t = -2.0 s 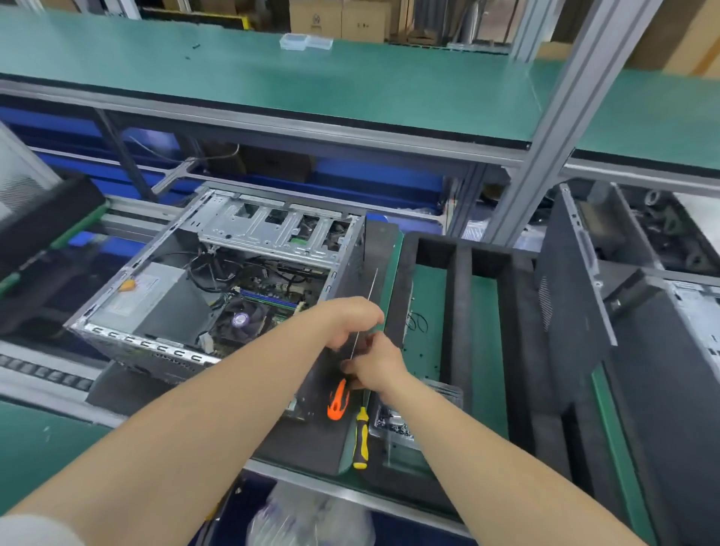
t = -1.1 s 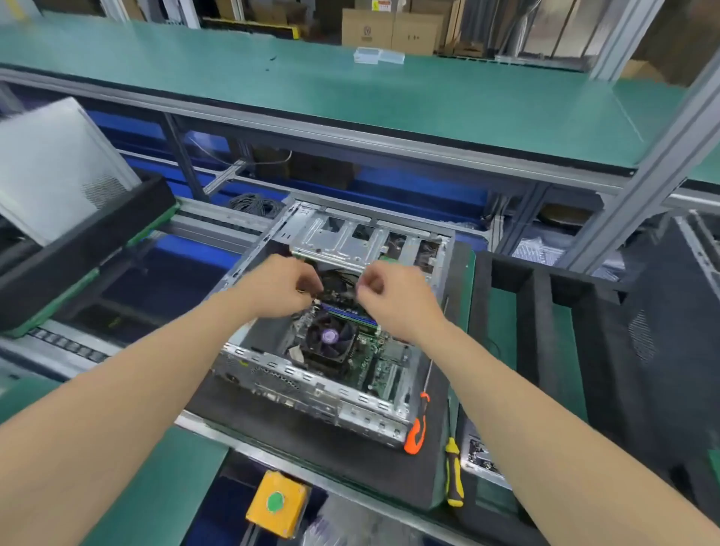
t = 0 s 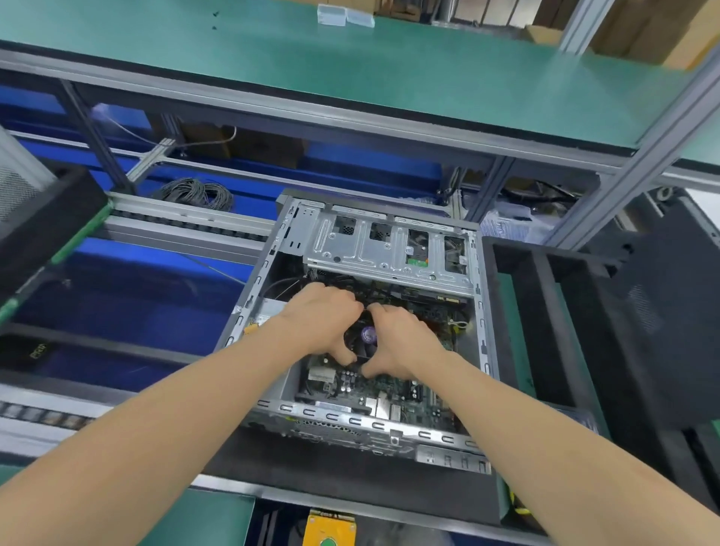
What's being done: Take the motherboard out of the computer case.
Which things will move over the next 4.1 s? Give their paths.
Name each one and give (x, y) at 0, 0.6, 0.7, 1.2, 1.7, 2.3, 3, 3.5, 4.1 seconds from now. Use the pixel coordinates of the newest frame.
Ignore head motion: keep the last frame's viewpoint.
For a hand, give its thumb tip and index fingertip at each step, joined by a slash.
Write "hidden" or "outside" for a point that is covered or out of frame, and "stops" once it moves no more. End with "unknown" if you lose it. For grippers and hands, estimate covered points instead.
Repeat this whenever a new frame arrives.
green motherboard with black cooling fan: (377, 351) (386, 346) (385, 343) (386, 342) (388, 341) (387, 341) (382, 353) (394, 361) (394, 361)
open metal computer case: (366, 326) (366, 326) (366, 326) (366, 326) (366, 326) (366, 326) (366, 326) (369, 343) (379, 284)
left hand: (351, 361)/(347, 321) (349, 348)/(386, 305) (349, 348)/(386, 303) (347, 346)/(383, 301) (344, 346)/(381, 302) (346, 343)/(382, 301) (379, 307)/(380, 294) (355, 448)/(335, 400) (369, 361)/(334, 334)
right hand: (361, 374)/(371, 312) (342, 391)/(364, 379) (333, 387)/(360, 375) (334, 380)/(347, 383) (338, 378)/(349, 383) (338, 371)/(346, 376) (376, 338)/(382, 339) (365, 454)/(373, 399) (385, 361)/(409, 348)

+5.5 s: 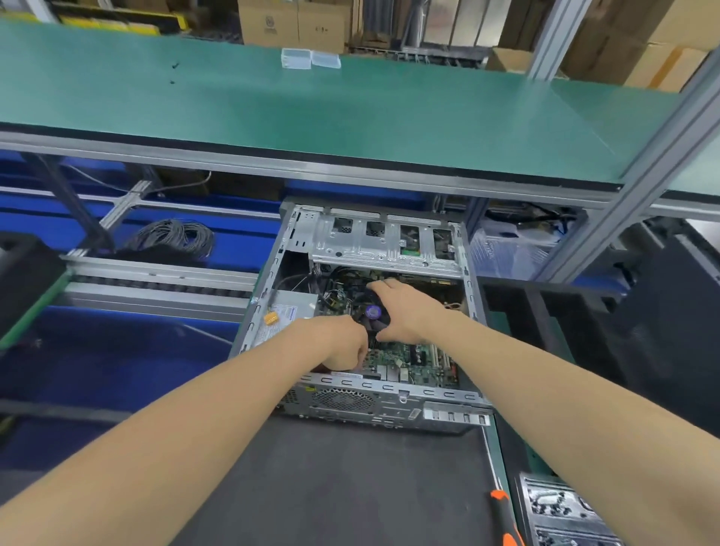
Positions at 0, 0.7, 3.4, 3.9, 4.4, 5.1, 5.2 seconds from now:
green motherboard with black cooling fan: (386, 335) (382, 335) (383, 319) (385, 333) (389, 336) (392, 327) (390, 325)
left hand: (348, 349)/(351, 365) (328, 346)/(339, 314) (408, 370)/(404, 369) (370, 362)/(347, 358) (361, 365)/(344, 345) (348, 329)/(337, 324) (346, 323)/(338, 321)
right hand: (377, 340)/(372, 282) (365, 346)/(372, 298) unknown

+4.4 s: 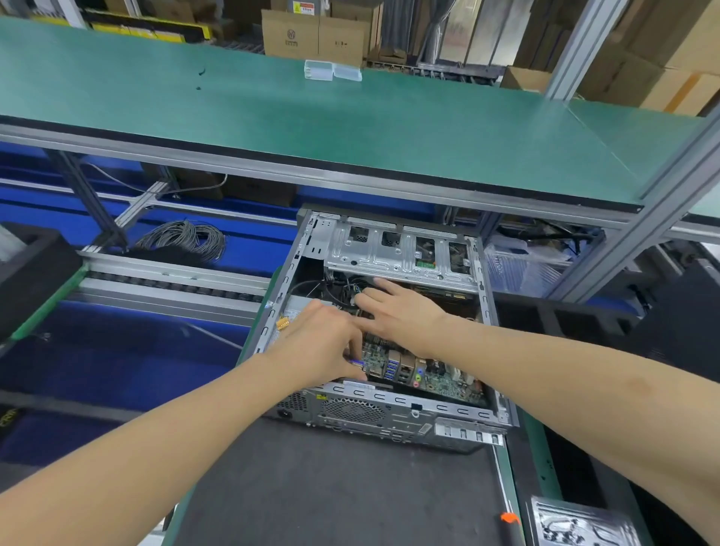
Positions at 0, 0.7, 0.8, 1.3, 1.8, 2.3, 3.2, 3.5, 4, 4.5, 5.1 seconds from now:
green motherboard with black cooling fan: (403, 348) (408, 337) (407, 335) (403, 355) (403, 361) (406, 374) (402, 437) (408, 508) outside outside outside
left hand: (373, 376)/(356, 355) (363, 338)/(353, 333) (363, 332)/(355, 330) (333, 312)/(350, 290) (334, 271)/(330, 278) (326, 304)/(352, 277) (322, 328)/(323, 336) (318, 379)/(323, 393) (253, 510)/(275, 534) (263, 500)/(268, 470) (265, 485)/(268, 490)
right hand: (403, 334)/(353, 311) (417, 317)/(357, 301) (419, 315)/(358, 297) (430, 334)/(350, 317) (422, 334)/(332, 320) (428, 346)/(341, 326) (447, 421)/(332, 385) (449, 485)/(326, 477) outside outside/(299, 513) outside/(304, 504)

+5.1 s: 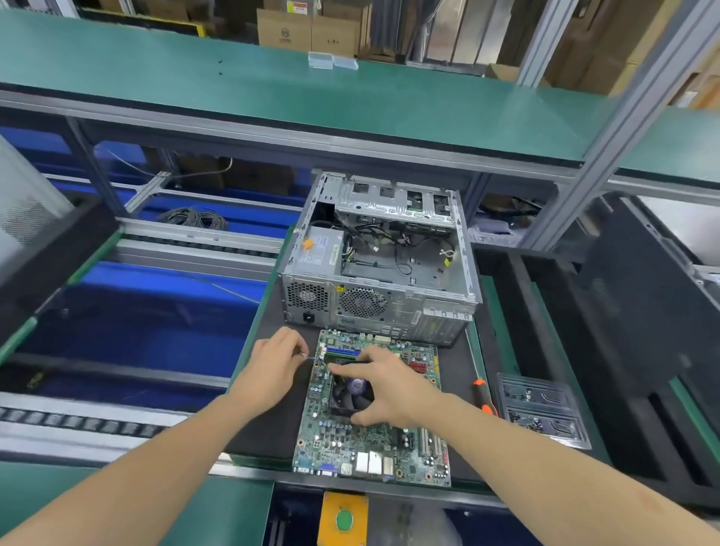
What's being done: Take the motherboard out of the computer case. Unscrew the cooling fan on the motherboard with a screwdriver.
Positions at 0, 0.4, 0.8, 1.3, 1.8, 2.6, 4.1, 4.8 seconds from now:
orange-handled screwdriver: (481, 391) (481, 391) (481, 391) (473, 386) (454, 381) (456, 392) stops
yellow and black screwdriver: (496, 413) (496, 413) (496, 413) (498, 432) (503, 402) (410, 329) stops
left hand: (300, 355)/(303, 355) (323, 363)/(331, 354) (435, 370)/(441, 366) (502, 429)/(497, 413) (476, 414)/(470, 402) (341, 365)/(353, 357) (373, 358)/(367, 364) (372, 358)/(367, 365)
right hand: (350, 416)/(331, 359) (348, 423)/(347, 351) (476, 378)/(477, 379) (504, 459)/(524, 451) (517, 422)/(520, 423) (411, 337)/(426, 341) (404, 346)/(418, 341) (401, 347)/(413, 341)

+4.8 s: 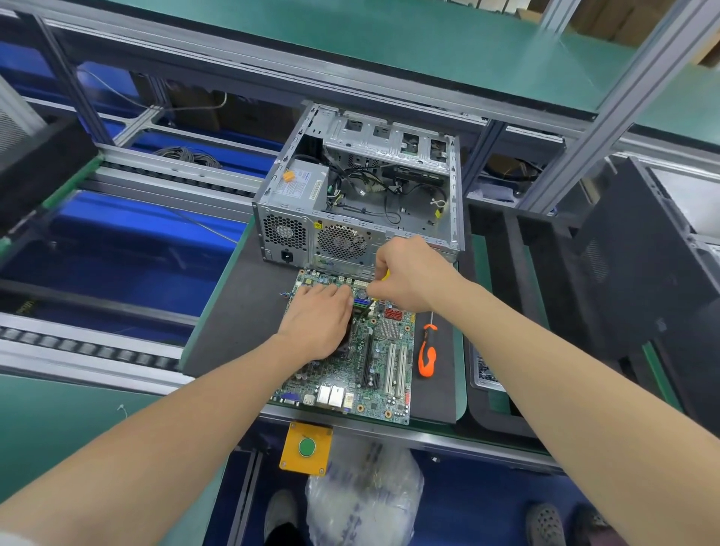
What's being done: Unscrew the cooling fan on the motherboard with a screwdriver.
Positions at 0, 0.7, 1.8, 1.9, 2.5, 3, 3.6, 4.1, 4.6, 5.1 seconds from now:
yellow and black screwdriver: (385, 277) (383, 280) (368, 288) (366, 290) (359, 298) (363, 295) (370, 285) (369, 292) (368, 298) (366, 298)
left hand: (347, 297)/(341, 305) (347, 296)/(341, 303) (372, 303)/(352, 322) (372, 307)/(354, 323) (368, 304)/(369, 323) stops
right hand: (373, 284)/(387, 281) (372, 289)/(380, 284) (360, 276)/(395, 283) (365, 282)/(399, 280) (369, 298)/(363, 292) (354, 277)/(380, 294) (378, 288)/(387, 278) (348, 297)/(388, 283) (367, 294)/(388, 283) (369, 297)/(362, 291)

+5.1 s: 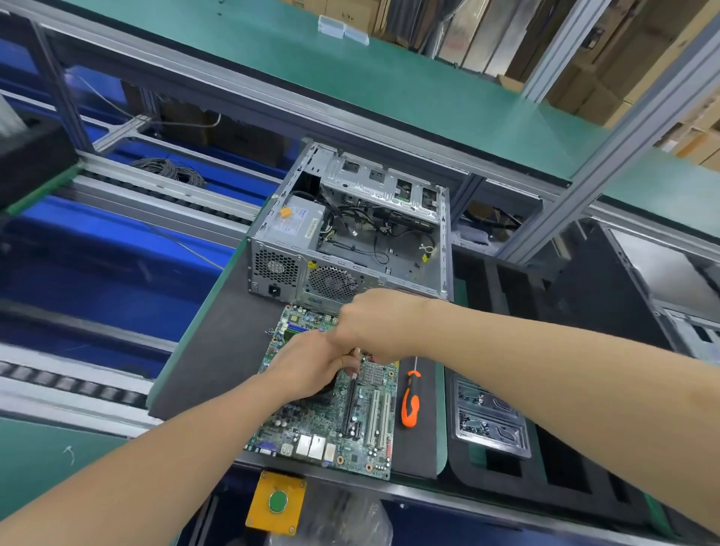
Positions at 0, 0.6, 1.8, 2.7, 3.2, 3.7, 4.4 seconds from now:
right hand: (360, 345)/(354, 338) (358, 349)/(378, 349) (359, 329)/(377, 346) (336, 332)/(373, 333) (356, 343)/(367, 332) (348, 338)/(372, 337) (365, 342)/(367, 345)

